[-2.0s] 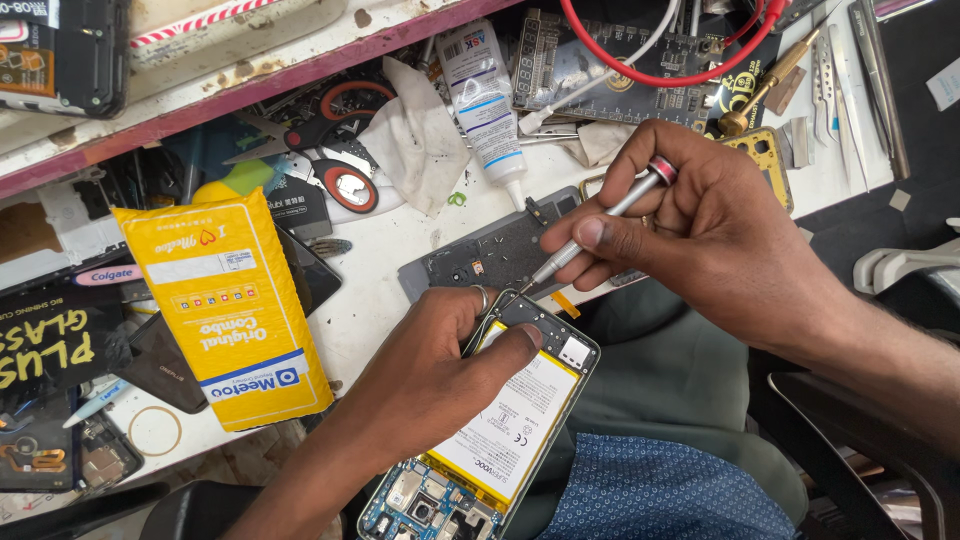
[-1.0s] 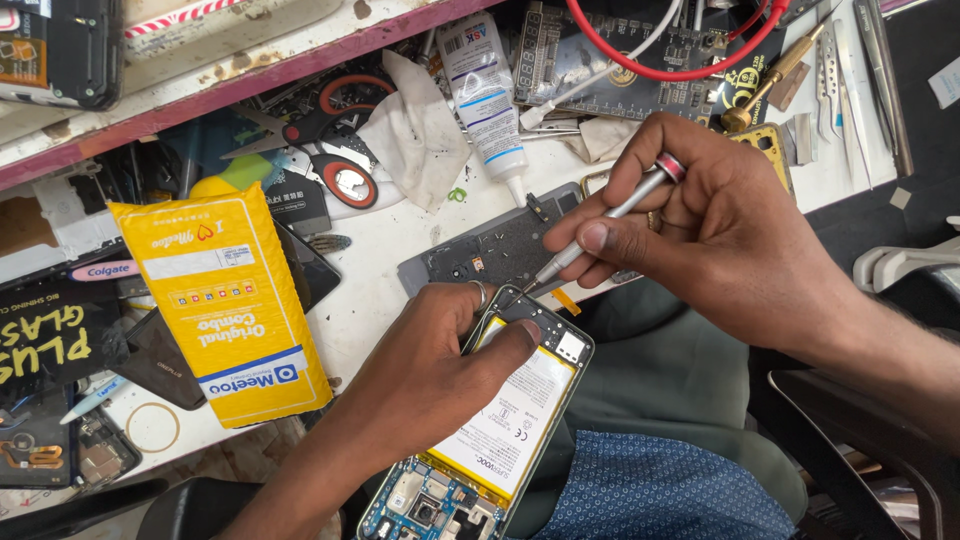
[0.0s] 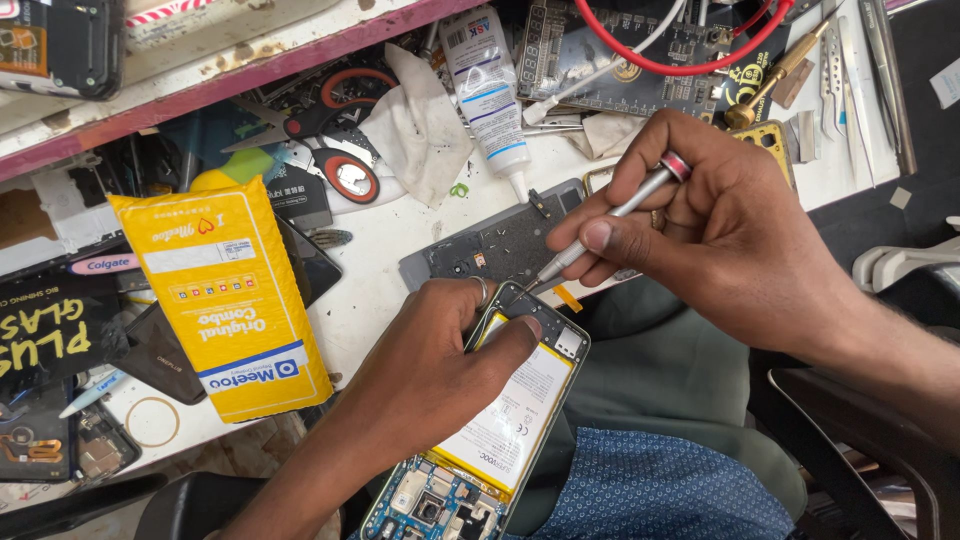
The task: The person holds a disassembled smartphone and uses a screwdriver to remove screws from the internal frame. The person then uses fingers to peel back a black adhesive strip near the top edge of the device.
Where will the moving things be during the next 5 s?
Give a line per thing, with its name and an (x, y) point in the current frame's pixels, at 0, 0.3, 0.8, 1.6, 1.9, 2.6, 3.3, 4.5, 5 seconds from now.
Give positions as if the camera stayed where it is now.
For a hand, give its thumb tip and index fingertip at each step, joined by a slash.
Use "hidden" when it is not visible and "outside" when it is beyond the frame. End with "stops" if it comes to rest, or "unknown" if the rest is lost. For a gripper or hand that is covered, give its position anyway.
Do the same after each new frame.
opened smartphone with yellow-edged battery: (475, 423) (475, 423) (474, 423) (476, 424) (476, 422) (493, 389) (493, 388) (512, 379) (510, 380)
silver screwdriver with red cap: (609, 222) (609, 223) (610, 225) (612, 226) (612, 226) (616, 212) (619, 203) (634, 193) (637, 197)
left hand: (532, 330)/(507, 368) (535, 329)/(511, 363) (533, 329)/(512, 361) (533, 326)/(506, 361) (534, 328)/(505, 360) (544, 314)/(520, 344) (543, 314)/(510, 351) (500, 333)/(519, 280) (505, 292)/(504, 329)
right hand: (607, 220)/(618, 198) (606, 224)/(619, 199) (605, 230)/(622, 204) (610, 237)/(623, 207) (611, 233)/(625, 207) (623, 200)/(634, 181) (624, 190)/(640, 172) (639, 182)/(655, 161) (639, 190)/(659, 165)

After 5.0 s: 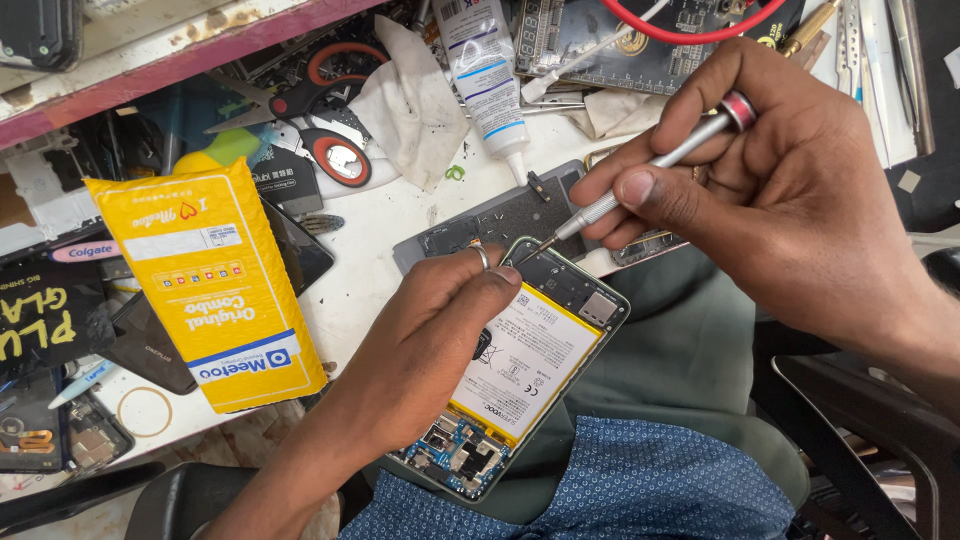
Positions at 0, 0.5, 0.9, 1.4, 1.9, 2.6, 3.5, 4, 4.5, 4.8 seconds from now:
silver screwdriver with red cap: (642, 179) (644, 187) (645, 190) (662, 182) (645, 194) (645, 192) (661, 196) (651, 207) (648, 248) (642, 275)
left hand: (503, 279)/(502, 317) (502, 281)/(507, 324) (499, 279)/(499, 326) (501, 280)/(506, 329) (504, 280)/(508, 333) (503, 283)/(510, 327) (505, 290)/(517, 331) (506, 286)/(517, 336) (505, 287)/(509, 314) (505, 284)/(499, 312)
right hand: (644, 171)/(666, 144) (639, 183)/(674, 154) (633, 189)/(671, 152) (655, 175)/(694, 137) (637, 189)/(671, 147) (638, 188)/(673, 147) (647, 190)/(685, 154) (636, 207)/(668, 165) (626, 254)/(674, 222) (617, 293)/(662, 256)

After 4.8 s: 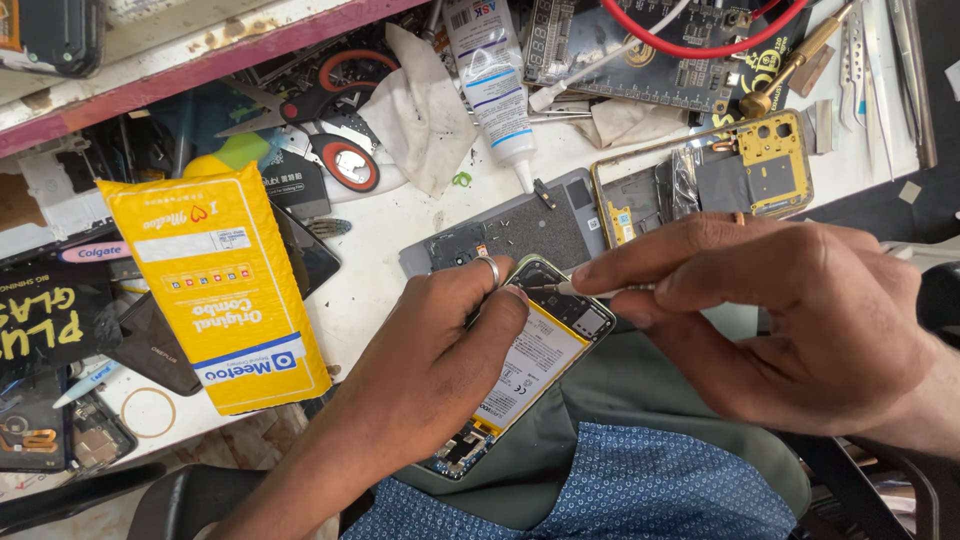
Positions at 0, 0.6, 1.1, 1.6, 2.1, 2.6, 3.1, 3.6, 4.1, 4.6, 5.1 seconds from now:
opened smartphone with yellow-edged battery: (510, 368) (509, 365) (508, 367) (508, 363) (507, 370) (510, 374) (513, 386) (523, 400) (527, 400) (555, 400) (559, 388)
silver screwdriver with red cap: (657, 287) (647, 295) (646, 298) (645, 299) (639, 317) (631, 294) (657, 284) (642, 293) (666, 288) (801, 188) (686, 267)
left hand: (515, 290)/(508, 318) (523, 297)/(505, 323) (525, 295)/(499, 327) (521, 293)/(495, 326) (529, 290)/(509, 302) (525, 294)/(504, 302) (535, 301)/(506, 325) (540, 313)/(509, 349) (543, 312)/(512, 349) (569, 329)/(545, 366) (535, 385)/(533, 295)
right hand: (630, 303)/(679, 268) (632, 298)/(676, 278) (631, 305)/(672, 282) (627, 299)/(678, 276) (562, 350)/(621, 296) (616, 316)/(652, 274) (596, 302)/(640, 248) (600, 337)/(652, 262) (625, 303)/(682, 270) (760, 138)/(751, 124) (632, 306)/(629, 319)

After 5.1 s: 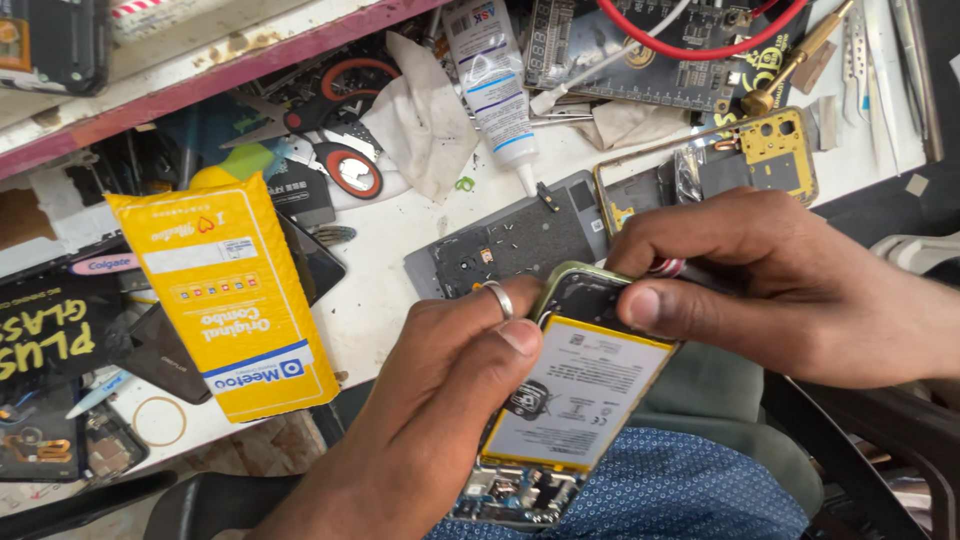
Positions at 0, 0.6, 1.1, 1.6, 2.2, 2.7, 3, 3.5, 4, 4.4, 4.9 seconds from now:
opened smartphone with yellow-edged battery: (564, 396) (583, 422) (610, 431) (621, 445) (626, 461) (620, 453) (621, 427) (626, 395) (624, 392) (626, 400) (637, 399)
silver screwdriver with red cap: (690, 270) (692, 287) (685, 285) (682, 296) (684, 321) (671, 320) (681, 299) (693, 247) (689, 251) (682, 263) (693, 247)
left hand: (539, 395)/(536, 303) (557, 360)/(510, 407) (562, 394)/(572, 417) (568, 389)/(572, 423) (556, 409)/(572, 441) (562, 387)/(536, 434) (565, 390)/(550, 420) (575, 365)/(582, 335) (560, 349)/(580, 334) (560, 357)/(551, 369) (568, 365)/(584, 340)
right hand: (636, 311)/(633, 323) (645, 324)/(642, 352) (635, 321)/(642, 348) (637, 336)/(660, 363) (618, 372)/(673, 398) (608, 373)/(635, 396) (613, 349)/(633, 386) (648, 284)/(669, 320) (651, 291)/(668, 321) (639, 301)/(659, 333) (649, 280)/(669, 312)

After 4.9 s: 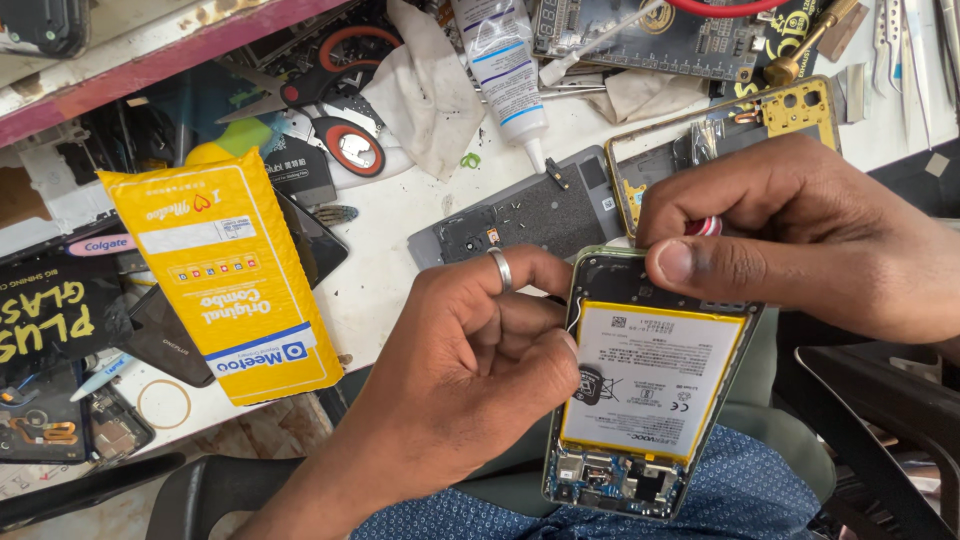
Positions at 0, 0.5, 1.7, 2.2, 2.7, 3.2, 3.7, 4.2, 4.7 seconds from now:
opened smartphone with yellow-edged battery: (650, 386) (635, 402) (627, 380) (627, 382) (629, 378) (615, 386) (635, 397) (611, 377) (643, 389)
silver screwdriver with red cap: (711, 228) (692, 259) (697, 241) (695, 259) (705, 249) (699, 257) (712, 230) (687, 268) (718, 202)
left hand: (578, 350)/(595, 325) (569, 366)/(573, 352) (565, 334)/(570, 293) (562, 323)/(542, 298) (567, 309)/(552, 283) (561, 305)/(546, 280) (567, 308)/(567, 264) (555, 308)/(539, 301) (554, 299)/(588, 265)
right hand: (663, 262)/(684, 296) (647, 305)/(659, 338) (648, 293)/(667, 317) (649, 316)/(657, 332) (653, 298)/(663, 318) (647, 301)/(655, 318) (657, 273)/(665, 299) (638, 314)/(646, 319) (674, 235)/(679, 275)

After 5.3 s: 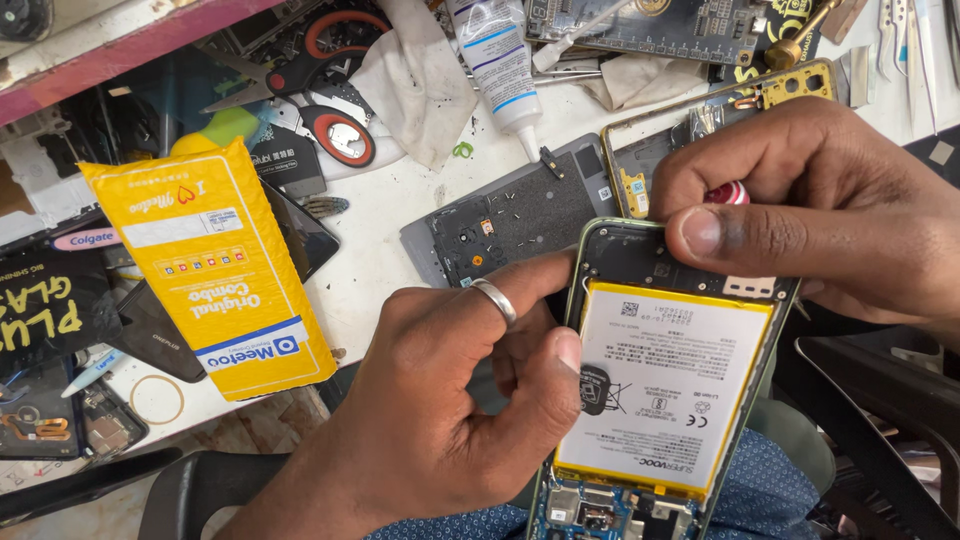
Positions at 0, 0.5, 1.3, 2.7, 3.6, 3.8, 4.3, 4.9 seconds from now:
opened smartphone with yellow-edged battery: (657, 393) (656, 397) (620, 409) (664, 429) (585, 330) (595, 339) (612, 354) (610, 383)
silver screwdriver with red cap: (729, 195) (727, 200) (715, 250) (718, 228) (688, 236) (692, 228) (717, 216) (703, 221)
left hand: (578, 345)/(590, 263) (580, 355)/(589, 270) (577, 341)/(542, 353) (592, 398)/(577, 351) (533, 288)/(512, 273) (540, 297)/(521, 292) (564, 307)/(549, 280) (564, 301)/(561, 265)
right hand: (687, 229)/(694, 273) (689, 241)/(695, 278) (666, 299)/(679, 323) (677, 255)/(669, 293) (637, 261)/(642, 283) (644, 251)/(650, 287) (671, 237)/(664, 275) (656, 245)/(653, 288)

